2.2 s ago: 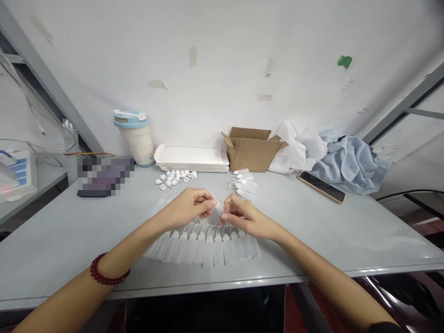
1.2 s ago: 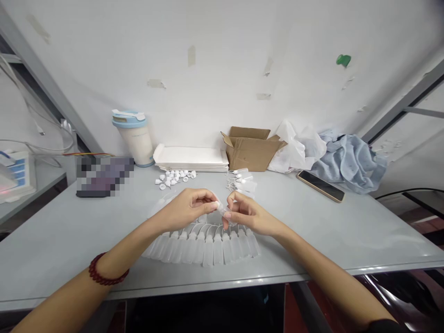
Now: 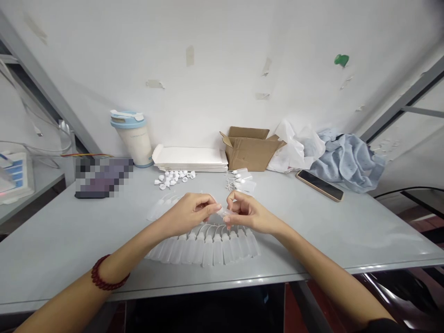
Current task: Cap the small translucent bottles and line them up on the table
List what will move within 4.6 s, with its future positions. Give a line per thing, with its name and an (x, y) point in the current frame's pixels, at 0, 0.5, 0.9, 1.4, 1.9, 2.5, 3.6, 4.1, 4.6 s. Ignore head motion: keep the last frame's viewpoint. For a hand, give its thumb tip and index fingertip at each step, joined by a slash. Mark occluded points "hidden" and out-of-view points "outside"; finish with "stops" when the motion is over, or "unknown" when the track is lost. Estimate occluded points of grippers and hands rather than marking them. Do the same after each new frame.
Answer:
small translucent bottle: (226, 214) (227, 219) (227, 215) (230, 203) (231, 206) (230, 208) (230, 203) (230, 205) (229, 207)
small white cap: (219, 209) (220, 218) (219, 212) (219, 202) (220, 205) stops
left hand: (222, 207)/(216, 217) (223, 215)/(209, 229) (224, 217)/(221, 217) (222, 205)/(221, 206) (221, 201)/(210, 219) (222, 203)/(220, 217) (222, 205)/(214, 220) (222, 210)/(220, 219) (221, 206)/(216, 221)
right hand: (225, 219)/(234, 211) (224, 229)/(231, 216) (225, 223)/(231, 210) (227, 208)/(231, 202) (222, 212)/(230, 204) (225, 208)/(230, 203) (228, 202)/(225, 204) (229, 206)/(226, 214) (227, 208)/(222, 208)

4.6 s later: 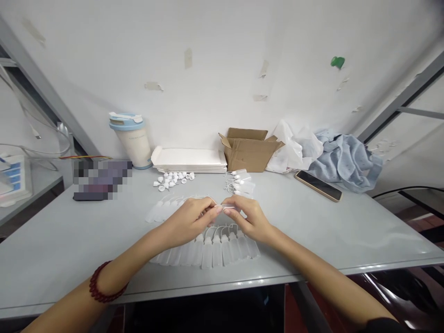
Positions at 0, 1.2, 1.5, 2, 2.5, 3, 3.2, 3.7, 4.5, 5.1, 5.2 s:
small translucent bottle: (228, 208) (227, 210) (227, 210) (229, 211) (230, 199) (246, 190) stops
small white cap: (219, 207) (220, 210) (220, 210) (222, 211) (221, 201) (236, 190) stops
left hand: (220, 207)/(215, 223) (220, 209)/(216, 222) (220, 206)/(211, 228) (224, 216)/(217, 225) (213, 205)/(207, 207) (171, 184)/(173, 186) (171, 186)/(174, 188) (175, 186)/(179, 188) (177, 188)/(177, 192) (182, 189)/(179, 192) (183, 188)/(180, 192)
right hand: (226, 209)/(221, 210) (226, 205)/(226, 216) (227, 210)/(221, 210) (226, 200)/(236, 217) (229, 194)/(238, 208) (242, 182)/(238, 174) (245, 178)/(242, 170) (242, 181)/(239, 175) (211, 215)/(203, 211) stops

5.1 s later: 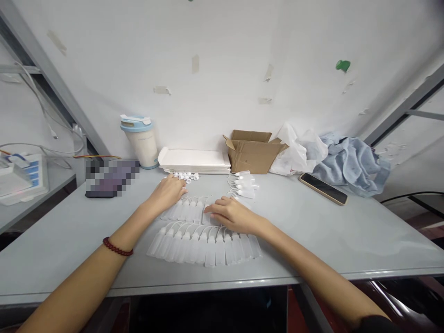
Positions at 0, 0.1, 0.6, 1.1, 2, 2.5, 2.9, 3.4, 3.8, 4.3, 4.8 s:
small translucent bottle: (207, 215) (209, 214) (216, 213) (219, 210) (223, 203) (224, 207) (225, 207) (228, 202) stops
small white cap: hidden hidden (187, 182) (193, 185) (210, 193) (211, 197) (216, 203) (220, 199) stops
left hand: (186, 188)/(183, 192) (187, 188)/(184, 191) (193, 186)/(189, 186) (201, 187)/(196, 186) (217, 198)/(214, 194) (217, 202)/(215, 202) (221, 204)/(216, 208) (221, 198)/(221, 206) (221, 202)/(222, 203) (221, 202)/(221, 206) (220, 196)/(216, 211)
right hand: (212, 215)/(205, 214) (213, 214)/(207, 214) (213, 212)/(210, 213) (217, 209)/(214, 207) (224, 201)/(229, 202) (224, 203)/(228, 204) (224, 204)/(225, 206) (228, 195)/(231, 197) (228, 195)/(231, 197) (228, 195)/(231, 197) (224, 204)/(226, 197)

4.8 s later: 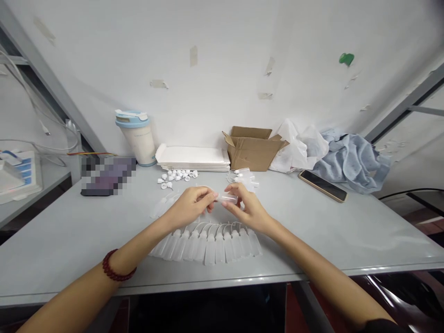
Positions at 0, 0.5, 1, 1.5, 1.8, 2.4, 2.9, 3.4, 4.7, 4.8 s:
small translucent bottle: (228, 198) (231, 197) (231, 197) (232, 200) (232, 199) (231, 201) (231, 203) (244, 202) stops
small white cap: (217, 197) (219, 197) (220, 198) (223, 202) (223, 202) (223, 204) (223, 205) (236, 196) stops
left hand: (219, 194)/(215, 209) (222, 199)/(222, 204) (223, 196)/(218, 211) (226, 201)/(221, 218) (224, 207)/(223, 212) (225, 205)/(217, 223) (224, 209)/(217, 214) (192, 189)/(207, 182) (232, 241)/(243, 241) (232, 243)/(243, 242)
right hand: (224, 202)/(226, 195) (229, 196)/(227, 196) (229, 201)/(225, 196) (231, 196)/(228, 197) (232, 193)/(230, 197) (231, 196)/(229, 200) (229, 195)/(233, 202) (250, 172)/(249, 173) (220, 211)/(222, 214) (221, 213)/(221, 215)

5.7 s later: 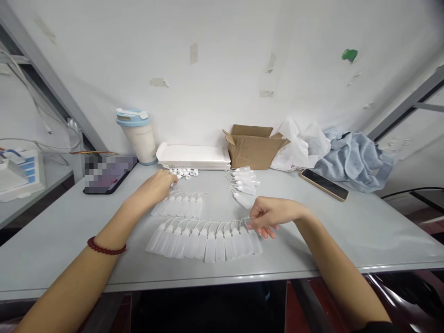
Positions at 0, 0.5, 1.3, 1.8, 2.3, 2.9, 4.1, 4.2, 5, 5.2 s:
small translucent bottle: (256, 241) (256, 242) (257, 241) (265, 243) (232, 202) (224, 208) (225, 196) (226, 195) (228, 197) (231, 197)
small white cap: hidden (175, 184) (194, 181) (207, 184) (214, 195) (221, 199) (216, 195) (217, 194) stops
left hand: (162, 187)/(175, 185) (168, 184)/(175, 186) (196, 183)/(198, 182) (208, 182)/(208, 183) (216, 192)/(217, 194) (222, 200)/(225, 198) (217, 194)/(218, 196) (218, 194)/(219, 196) (222, 196)/(220, 204) (221, 194)/(218, 207)
right hand: (249, 229)/(264, 235) (252, 235)/(269, 242) (251, 237)/(269, 242) (258, 245)/(270, 240) (231, 203)/(234, 207) (222, 210)/(226, 213) (229, 195)/(228, 203) (230, 192)/(233, 205) (232, 191)/(227, 195) (228, 199)/(225, 194)

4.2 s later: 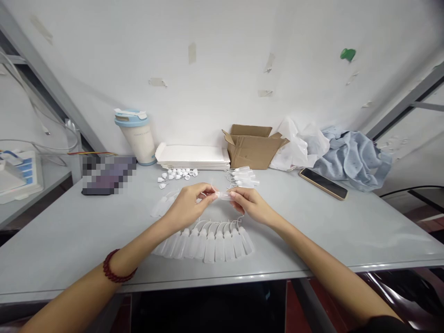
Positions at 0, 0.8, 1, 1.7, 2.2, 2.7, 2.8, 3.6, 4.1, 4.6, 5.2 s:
small translucent bottle: (226, 195) (228, 197) (230, 197) (231, 196) (230, 198) (231, 198) (231, 198) (230, 199) (231, 202) (233, 197) (246, 177)
small white cap: (216, 194) (218, 198) (219, 197) (219, 198) (221, 200) (221, 200) (221, 200) (221, 200) (224, 204) (224, 198) (238, 174)
left hand: (218, 194)/(219, 196) (221, 196)/(220, 204) (220, 194)/(218, 207) (222, 198)/(223, 205) (221, 203)/(224, 203) (222, 202)/(222, 207) (223, 204)/(224, 209) (224, 203)/(224, 209) (224, 207)/(221, 210) (222, 201)/(219, 201) (198, 184)/(197, 190)
right hand: (230, 192)/(233, 205) (232, 190)/(227, 195) (228, 199)/(225, 194) (230, 197)/(225, 194) (232, 193)/(228, 200) (231, 196)/(226, 196) (231, 196)/(226, 198) (232, 194)/(227, 199) (231, 192)/(233, 206) (234, 188)/(236, 200) (245, 179)/(242, 173)

